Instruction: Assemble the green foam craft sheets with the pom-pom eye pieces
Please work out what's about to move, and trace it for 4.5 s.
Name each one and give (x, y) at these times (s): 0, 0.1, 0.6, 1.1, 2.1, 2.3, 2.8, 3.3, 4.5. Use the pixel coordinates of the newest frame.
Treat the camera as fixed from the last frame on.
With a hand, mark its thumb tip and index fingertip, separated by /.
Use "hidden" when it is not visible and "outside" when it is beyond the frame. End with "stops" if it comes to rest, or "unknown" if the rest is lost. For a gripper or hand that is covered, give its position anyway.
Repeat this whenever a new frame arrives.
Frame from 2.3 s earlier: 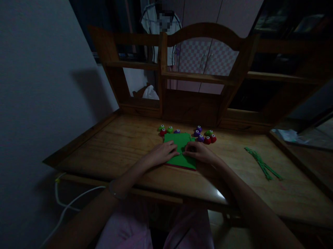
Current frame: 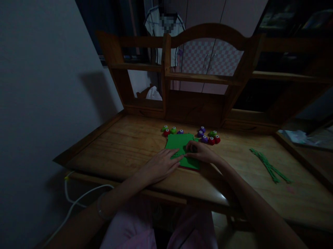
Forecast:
left hand: (179, 165)/(184, 158) (179, 165)/(184, 158) (181, 164)/(185, 157) (182, 165)/(185, 159) (187, 164)/(192, 157) (186, 164)/(193, 156) (177, 165)/(185, 158) (160, 166)/(169, 159) (175, 166)/(183, 158)
right hand: (186, 155)/(187, 151) (186, 154)/(187, 150) (187, 154)/(189, 149) (194, 154)/(194, 146) (198, 148)/(196, 147) (195, 153)/(196, 147) (196, 155)/(196, 147) (196, 155)/(196, 147) (193, 155)/(191, 149)

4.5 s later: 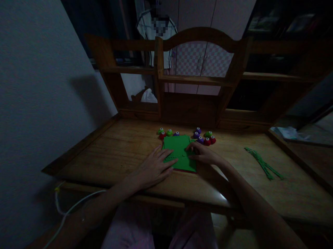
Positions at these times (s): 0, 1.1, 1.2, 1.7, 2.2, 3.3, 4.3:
left hand: (172, 169)/(179, 161) (157, 153)/(161, 153) (162, 150)/(166, 150) (162, 147)/(165, 146) (162, 151)/(164, 147) (162, 152)/(165, 148) (161, 153)/(165, 147)
right hand: (190, 157)/(188, 150) (194, 146)/(191, 145) (191, 145)/(189, 144) (173, 158)/(172, 156) (163, 156)/(160, 153) (159, 155)/(159, 155) (163, 155)/(162, 154)

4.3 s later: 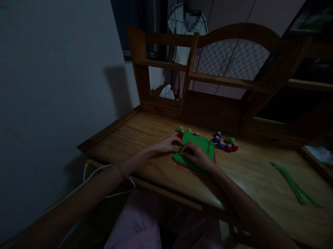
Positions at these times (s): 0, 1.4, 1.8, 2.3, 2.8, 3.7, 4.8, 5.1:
perforated green strip: hidden hidden hidden hidden hidden hidden (187, 166) (199, 164)
left hand: (180, 151)/(184, 146) (180, 153)/(184, 145) (180, 151)/(184, 145) (181, 152)/(184, 146) (181, 152)/(184, 146) (181, 152)/(184, 146) (181, 151)/(184, 146) (183, 158)/(193, 157)
right hand: (183, 154)/(181, 152) (187, 158)/(187, 158) (191, 159)/(187, 151) (187, 156)/(186, 154) (187, 156)/(186, 154) (195, 162)/(190, 153) (200, 164)/(198, 162) (201, 162)/(195, 155)

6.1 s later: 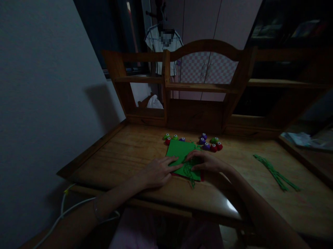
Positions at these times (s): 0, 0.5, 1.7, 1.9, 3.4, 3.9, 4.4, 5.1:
perforated green strip: (190, 173) (189, 177) (186, 173) (191, 178) (230, 141) (257, 161) stops
left hand: (169, 174)/(183, 166) (171, 174)/(183, 165) (171, 174)/(183, 164) (172, 174)/(183, 164) (174, 163)/(180, 159) (177, 162)/(183, 160) (174, 152)/(175, 153) (177, 168)/(178, 165)
right hand: (193, 171)/(187, 162) (190, 167)/(188, 167) (195, 171)/(193, 169) (197, 170)/(189, 161) (234, 144)/(231, 145) (262, 163)/(266, 165) (203, 153)/(207, 131) (192, 166)/(190, 163)

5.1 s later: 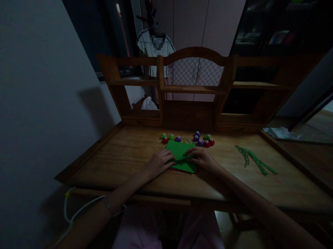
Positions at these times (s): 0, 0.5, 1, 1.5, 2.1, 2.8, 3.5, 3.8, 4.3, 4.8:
left hand: (175, 163)/(175, 161) (177, 166)/(175, 164) (178, 162)/(176, 163) (179, 164)/(177, 165) (180, 164)/(178, 165) (180, 167)/(176, 160) (171, 168)/(171, 158) (167, 169)/(172, 159) (172, 167)/(171, 158) (172, 168)/(173, 159)
right hand: (189, 160)/(186, 158) (189, 165)/(186, 164) (185, 164)/(186, 163) (185, 164)/(185, 163) (184, 164)/(186, 164) (184, 164)/(185, 163) (184, 165)/(185, 164) (184, 165)/(185, 164) (181, 166)/(185, 164) (178, 168)/(184, 160)

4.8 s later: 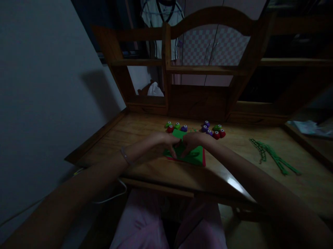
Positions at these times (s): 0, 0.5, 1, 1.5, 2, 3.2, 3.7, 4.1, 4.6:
left hand: (176, 158)/(177, 148) (176, 158)/(177, 148) (185, 157)/(178, 149) (184, 157)/(187, 151) (186, 157)/(186, 150) (177, 156)/(182, 147) unknown
right hand: (182, 158)/(189, 150) (189, 159)/(197, 152) (194, 158)/(198, 155) (195, 157)/(195, 156) (195, 157)/(195, 155) (187, 158)/(194, 150) (196, 159)/(205, 151) (205, 158)/(209, 151) (199, 165)/(190, 160)

